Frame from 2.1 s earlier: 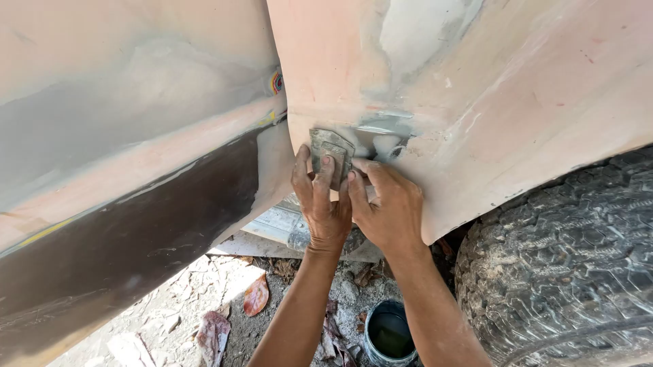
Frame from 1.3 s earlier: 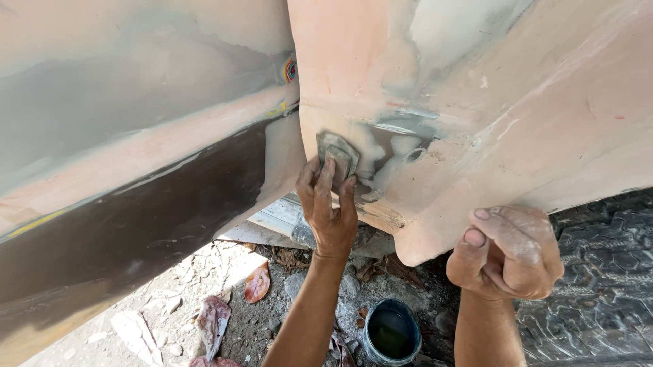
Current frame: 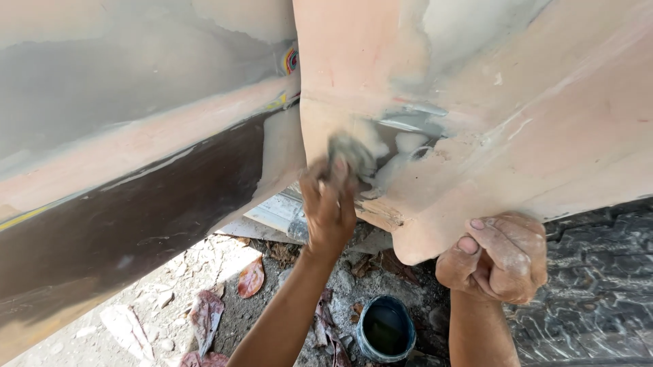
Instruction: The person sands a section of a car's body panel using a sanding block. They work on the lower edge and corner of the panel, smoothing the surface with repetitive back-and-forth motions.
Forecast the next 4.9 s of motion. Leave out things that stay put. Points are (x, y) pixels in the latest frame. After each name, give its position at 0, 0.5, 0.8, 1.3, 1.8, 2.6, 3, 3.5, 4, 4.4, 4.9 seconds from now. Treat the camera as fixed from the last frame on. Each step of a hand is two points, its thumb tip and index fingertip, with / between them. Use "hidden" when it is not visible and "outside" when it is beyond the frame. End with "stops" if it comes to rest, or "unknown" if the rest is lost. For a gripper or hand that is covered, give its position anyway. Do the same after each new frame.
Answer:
sanding block wrapped in gray sandpaper: (349, 156) (362, 171) (349, 153) (355, 164) (319, 136) (340, 163) (359, 165) (325, 105) (338, 97) (350, 104) (361, 110)
left hand: (346, 175)/(347, 161) (355, 183)/(356, 171) (354, 176)/(351, 162) (362, 180)/(350, 164) (339, 156)/(321, 139) (349, 181)/(336, 159) (367, 178)/(356, 162) (348, 135)/(318, 101) (357, 131)/(335, 93) (367, 138)/(348, 101) (368, 144)/(356, 107)
right hand: (474, 234)/(475, 231) (469, 236)/(471, 235) (431, 219)/(436, 211) (433, 226)/(426, 209) (441, 231)/(434, 213) (441, 232)/(436, 216) (441, 232)/(435, 214) (439, 227)/(432, 215) (440, 229)/(435, 215) stops

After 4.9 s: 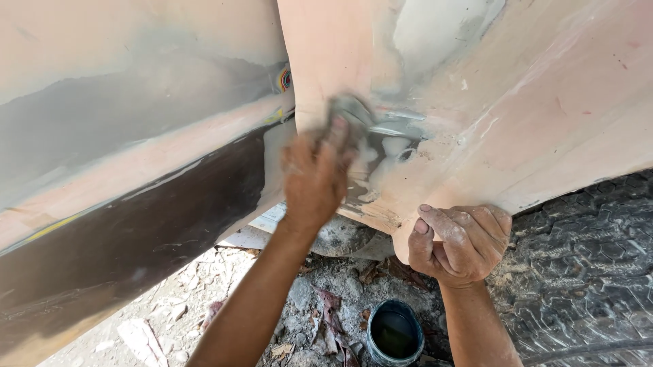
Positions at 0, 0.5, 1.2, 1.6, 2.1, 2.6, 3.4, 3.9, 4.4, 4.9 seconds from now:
sanding block wrapped in gray sandpaper: (348, 120) (307, 110) (309, 125) (341, 135) (311, 110) (324, 126) (345, 160) (313, 138) (330, 148) (336, 180)
left hand: (356, 151)/(343, 118) (332, 134)/(301, 104) (337, 145)/(302, 120) (365, 155)/(329, 131) (336, 136)/(298, 114) (355, 150)/(318, 125) (362, 178)/(334, 149) (340, 153)/(300, 131) (349, 169)/(325, 143) (348, 197)/(332, 175)

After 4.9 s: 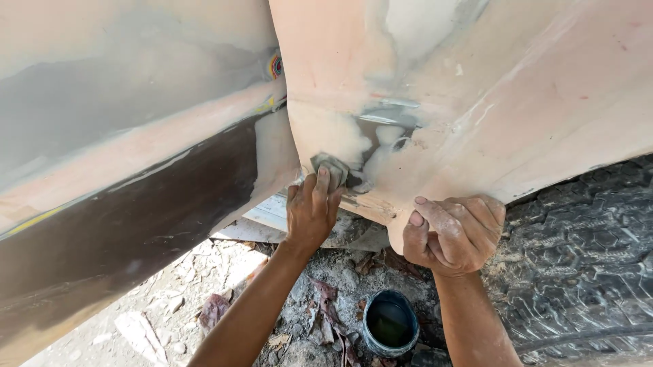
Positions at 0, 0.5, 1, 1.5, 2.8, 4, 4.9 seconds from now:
sanding block wrapped in gray sandpaper: (330, 171) (330, 162) (309, 123) (316, 144) (291, 109) (353, 155) (353, 176)
left hand: (342, 188)/(326, 166) (346, 179)/(327, 153) (330, 145)/(304, 117) (335, 160)/(308, 145) (314, 125)/(284, 105) (368, 175)/(350, 148) (364, 189)/(355, 167)

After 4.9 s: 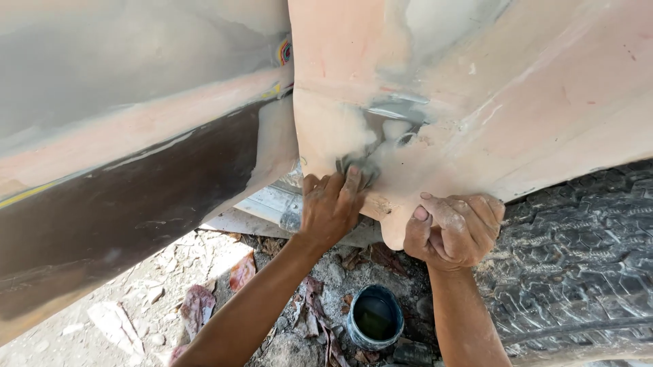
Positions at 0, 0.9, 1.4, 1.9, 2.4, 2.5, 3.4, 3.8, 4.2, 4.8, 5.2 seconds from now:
sanding block wrapped in gray sandpaper: (356, 172) (341, 106) (354, 150) (269, 224) (239, 229) (239, 229) (236, 228) (245, 223) (260, 219) (272, 194) (285, 182)
left hand: (366, 186)/(359, 163) (359, 130)/(337, 96) (362, 171)/(347, 145) (271, 237)/(256, 217) (241, 242)/(228, 217) (239, 241)/(230, 217) (233, 236)/(229, 216) (239, 231)/(239, 214) (248, 224)/(259, 212) (281, 188)/(272, 193) (295, 177)/(288, 184)
right hand: (420, 211)/(421, 197) (415, 209)/(419, 198) (411, 209)/(417, 198) (341, 154)/(351, 106) (287, 190)/(250, 159) (254, 162)/(241, 105) (292, 226)/(277, 203) (295, 189)/(263, 172) (291, 225)/(280, 209) (356, 213)/(360, 215) (368, 208)/(370, 208)

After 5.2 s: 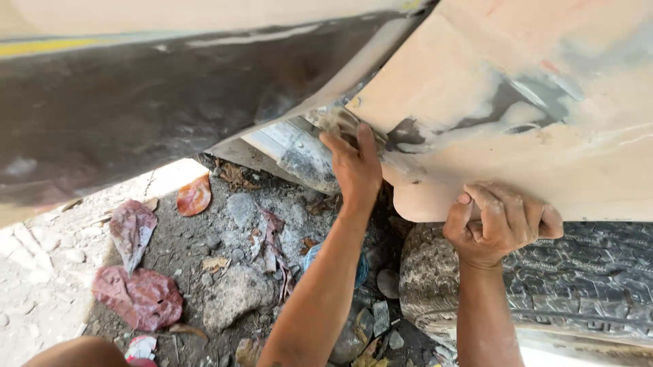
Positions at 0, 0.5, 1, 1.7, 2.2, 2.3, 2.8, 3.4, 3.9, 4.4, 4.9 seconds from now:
sanding block wrapped in gray sandpaper: (347, 128) (384, 148) (393, 155) (394, 156) (366, 134) (367, 135) (403, 162) (361, 132) (363, 134) (364, 136) (393, 157)
left hand: (365, 127)/(348, 132) (398, 148)/(383, 151) (405, 158)/(388, 160) (405, 158)/(392, 161) (381, 135)/(365, 138) (380, 136)/(365, 140) (413, 167)/(398, 170) (376, 130)/(361, 138) (384, 135)/(351, 130) (386, 141)/(359, 133) (409, 163)/(388, 153)
right hand: (475, 191)/(467, 190) (493, 194)/(482, 189) (499, 201)/(488, 196) (493, 201)/(485, 191) (494, 201)/(485, 193) (490, 203)/(485, 192) (490, 202)/(485, 193) (485, 201)/(478, 192) stops

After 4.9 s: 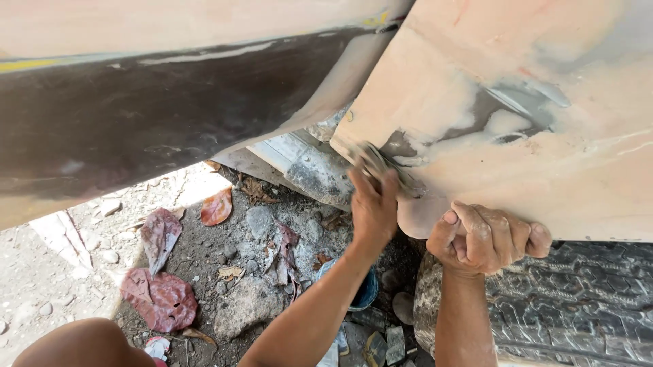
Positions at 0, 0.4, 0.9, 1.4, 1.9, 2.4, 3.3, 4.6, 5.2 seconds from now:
sanding block wrapped in gray sandpaper: (375, 167) (387, 176) (367, 161) (348, 140) (379, 162) (373, 161) (345, 138) (369, 154) (355, 147)
left hand: (392, 174)/(371, 164) (403, 188)/(377, 169) (382, 168)/(366, 155) (361, 140)/(346, 136) (394, 168)/(373, 157) (387, 169)/(370, 160) (362, 139)/(339, 135) (385, 159)/(364, 146) (371, 149)/(352, 144)

